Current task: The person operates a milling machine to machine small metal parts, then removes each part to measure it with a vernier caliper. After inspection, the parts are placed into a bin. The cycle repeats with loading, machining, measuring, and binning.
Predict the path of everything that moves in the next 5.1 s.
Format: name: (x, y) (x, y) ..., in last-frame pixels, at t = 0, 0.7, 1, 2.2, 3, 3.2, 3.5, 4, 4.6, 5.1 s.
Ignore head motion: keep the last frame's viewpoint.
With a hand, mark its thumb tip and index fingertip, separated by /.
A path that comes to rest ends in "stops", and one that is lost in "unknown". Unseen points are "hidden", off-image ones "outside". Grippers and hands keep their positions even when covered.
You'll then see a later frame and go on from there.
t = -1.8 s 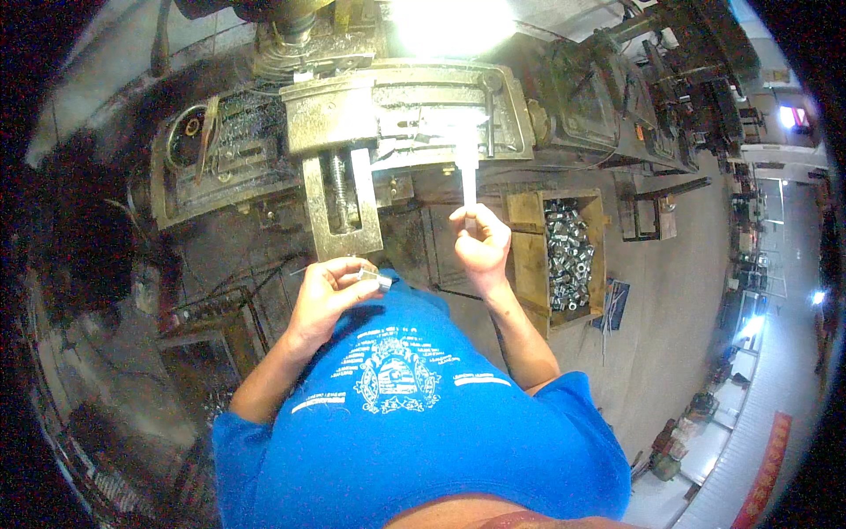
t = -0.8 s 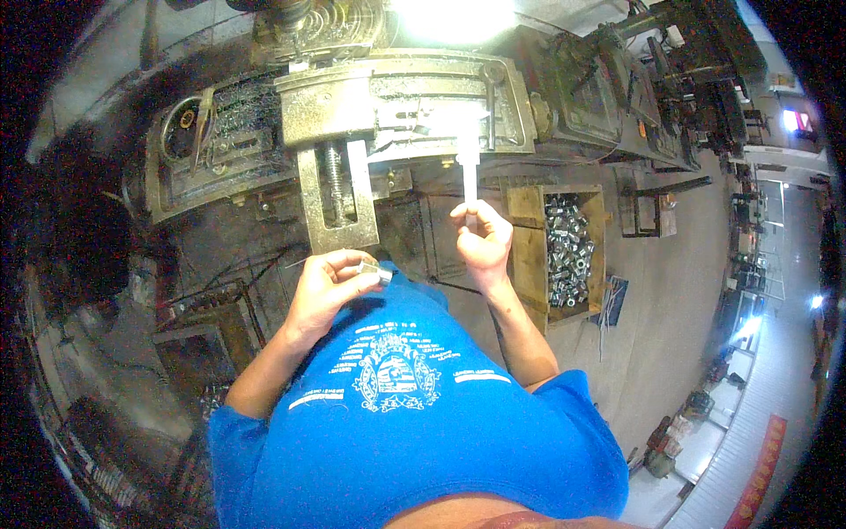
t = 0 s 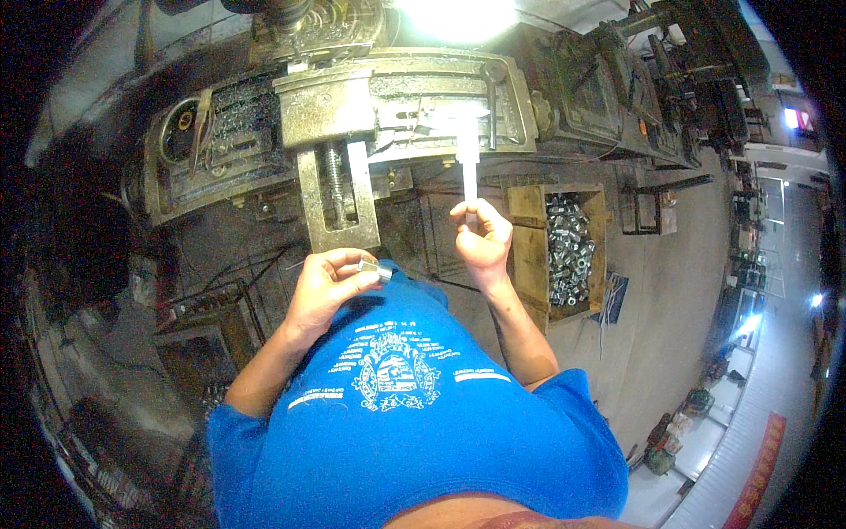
steel vernier caliper: (468, 153) (469, 155) (470, 155) (467, 111) (464, 133) stops
small drilled metal part: (377, 272) (376, 271) (377, 272) (364, 268) (390, 267) (435, 272) hidden hidden hidden hidden
orange air blow gun: hidden hidden hidden hidden hidden hidden hidden (322, 250) (322, 250) (337, 236)
right hand: (463, 231)/(457, 216) (464, 231)/(456, 217) (464, 232)/(457, 217) (455, 144)/(464, 133) (418, 323)/(396, 290) (463, 310)/(443, 285) (558, 270)/(561, 258) (471, 257)/(463, 236) (387, 258)/(374, 248) (433, 274)/(424, 262)

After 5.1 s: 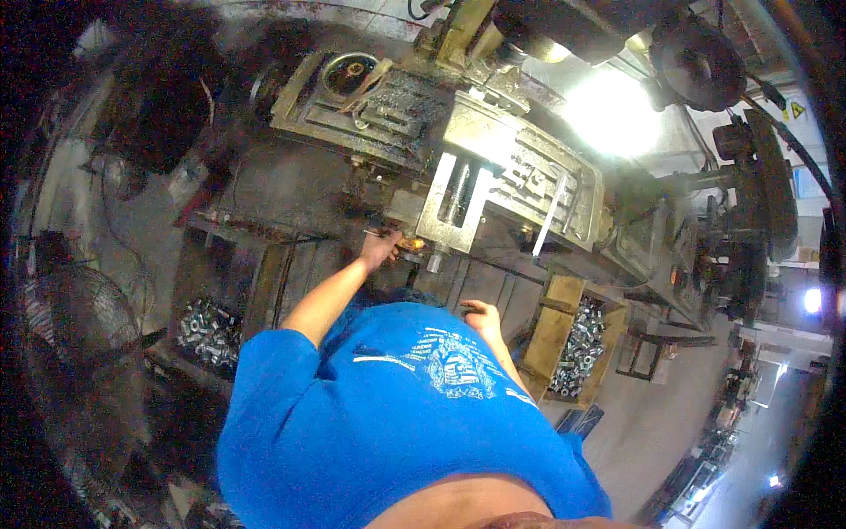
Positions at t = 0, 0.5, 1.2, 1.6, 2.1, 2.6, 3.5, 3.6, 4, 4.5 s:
orange air blow gun: (407, 242) (383, 285) (312, 238) (359, 124) (392, 102) (397, 104) (370, 228) (369, 229) (380, 240) (402, 232)
left hand: (399, 232)/(400, 239) (366, 280)/(379, 274) (342, 230)/(335, 202) (365, 147)/(370, 141) (385, 127)/(385, 126) (387, 129)/(391, 126) (377, 214)/(377, 215) (376, 216)/(376, 217) (376, 225)/(379, 228) (390, 234)/(399, 239)
right hand: (467, 316)/(463, 303) (474, 332)/(454, 315) (347, 311)/(319, 294) (467, 316)/(449, 295) (508, 346)/(494, 327) (503, 344)/(490, 326) (486, 342)/(475, 320) (487, 340)/(476, 319) (497, 344)/(486, 324) (503, 332)/(489, 312)

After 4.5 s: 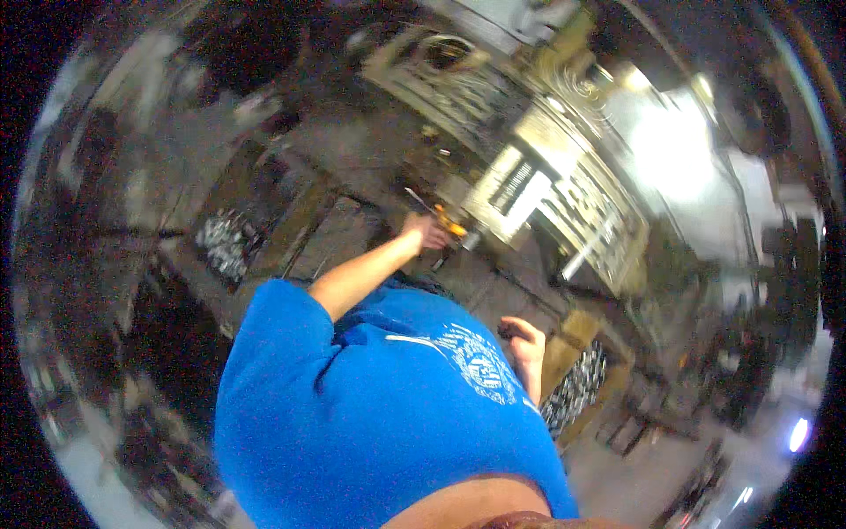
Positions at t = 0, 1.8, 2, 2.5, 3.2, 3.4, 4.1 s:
left hand: (435, 215)/(440, 223) (203, 343)/(202, 336) (185, 323)/(185, 316) (144, 288)/(144, 283) (148, 273)/(150, 268) (150, 270)/(152, 264) (153, 256)/(156, 251)
right hand: (510, 343)/(503, 319) (386, 239)/(386, 236) (394, 310)/(394, 309) (348, 351)/(349, 347) (333, 373)/(334, 370) (324, 374)/(327, 370) (319, 375)/(322, 375)

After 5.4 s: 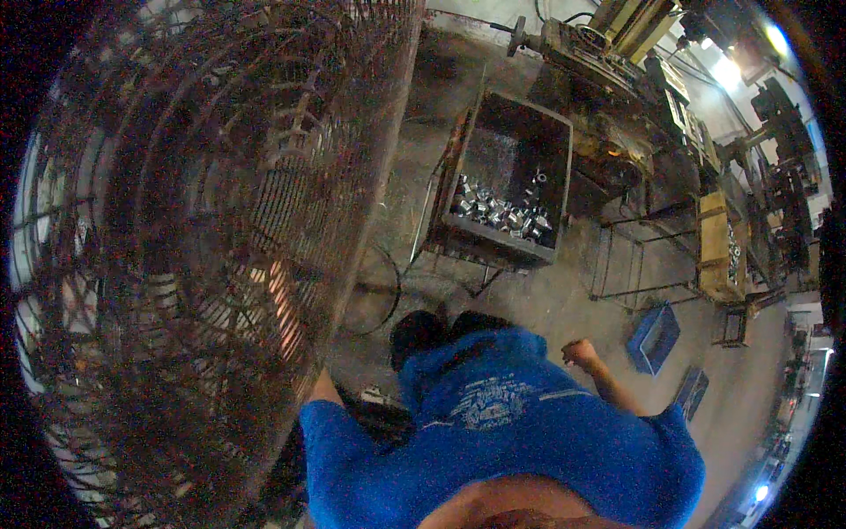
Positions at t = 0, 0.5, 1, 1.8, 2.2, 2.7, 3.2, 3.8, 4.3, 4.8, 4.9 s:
small cylindrical metal part: hidden hidden hidden hidden hidden hidden (603, 90) (703, 124) (687, 98) (675, 83) (658, 66)
left hand: (297, 290)/(298, 286) (306, 299)/(308, 296) (429, 332)/(425, 325) (527, 208)/(520, 204) (497, 178)/(489, 177) (480, 187)/(476, 188) (571, 89)/(569, 88) (691, 136)/(691, 125) (677, 104)/(675, 104) (661, 84)/(661, 86) (644, 69)/(644, 71)
right hand: (561, 355)/(562, 353) (567, 354)/(563, 349) (617, 304)/(611, 263) (695, 265)/(691, 237) (687, 276)/(679, 256) (687, 232)/(679, 217) (703, 193)/(691, 175) (699, 154)/(695, 140) (690, 129)/(684, 112) (687, 123)/(685, 104) (694, 133)/(693, 114)

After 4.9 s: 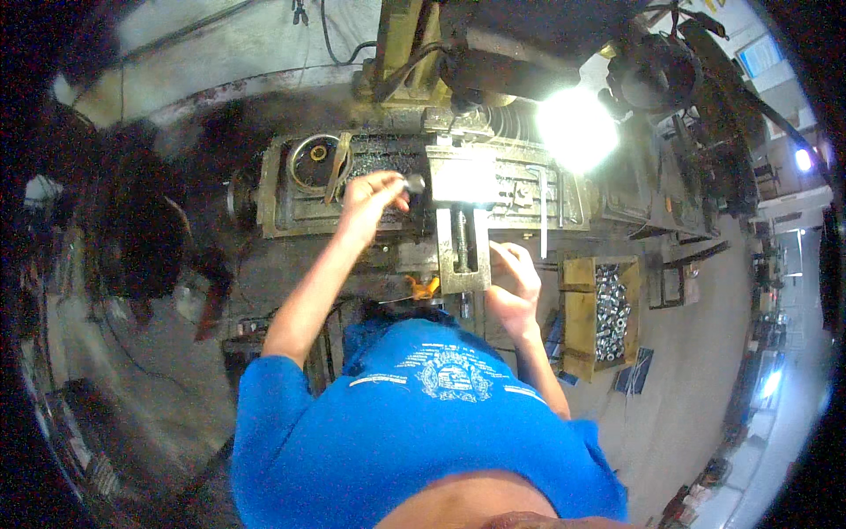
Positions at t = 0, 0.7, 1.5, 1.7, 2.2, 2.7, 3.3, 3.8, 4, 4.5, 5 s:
small cylindrical metal part: (412, 184) (427, 141) (433, 140) (433, 139) (440, 140) stops
wooden-handled brush: (337, 165) (337, 165) (337, 165) (337, 165) (336, 168) (390, 145) (401, 147) (340, 164) stops
long black feed lever: (767, 110) (767, 110) (767, 110) (767, 110) (767, 110) (767, 110) (767, 110) (767, 110) (767, 110) (779, 178) (780, 229)
left hand: (401, 184)/(405, 180) (418, 142)/(419, 138) (421, 135)/(420, 140) (421, 136)/(419, 142) (333, 201)/(320, 174) (373, 167)/(374, 157) (379, 165)/(379, 156) (331, 195)/(328, 178) (346, 192)/(343, 177) (418, 163)/(423, 136) (418, 162)/(428, 139)
right hand: (493, 285)/(494, 246) (534, 340)/(534, 316) (525, 345)/(527, 324) (524, 345)/(525, 324) (529, 334)/(529, 314) (533, 334)/(532, 315) (537, 334)/(536, 315) (536, 328)/(534, 308) (601, 307)/(604, 278) unknown

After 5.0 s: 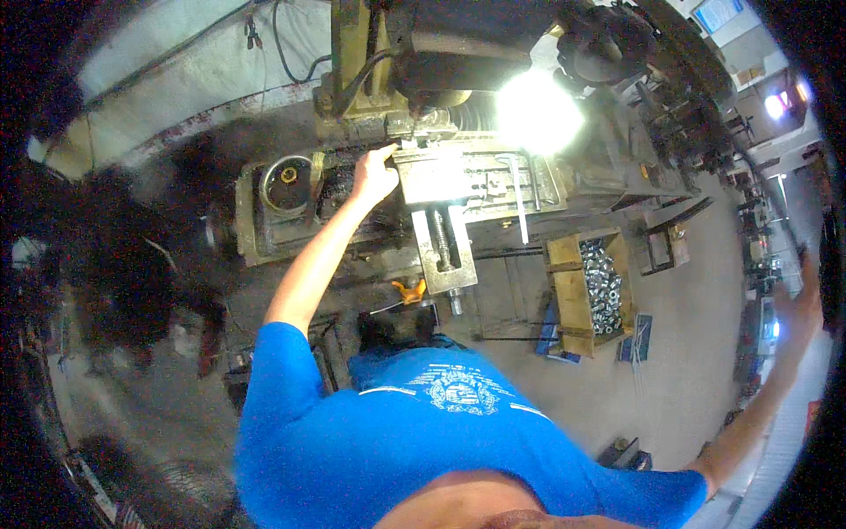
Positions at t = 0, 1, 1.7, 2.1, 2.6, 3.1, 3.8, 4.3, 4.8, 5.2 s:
long black feed lever: (760, 183) (643, 183) (633, 182) (619, 176) (606, 171) (599, 169) (594, 166) (589, 164) (581, 158) (573, 152)
left hand: (388, 167)/(395, 143) (381, 161)/(388, 141) (380, 160)/(389, 143) (380, 160)/(387, 141) (354, 304)/(357, 287) (373, 379)/(374, 366) (363, 371)/(364, 380) (359, 369)/(355, 379) stops
right hand: (791, 281)/(806, 249) (655, 309)/(651, 276) (641, 304)/(638, 278) (629, 295)/(623, 275) (618, 298)/(614, 274) (608, 291)/(604, 268) (600, 287)/(598, 263) (593, 281)/(593, 261) (584, 276)/(586, 257) (575, 269)/(577, 254)

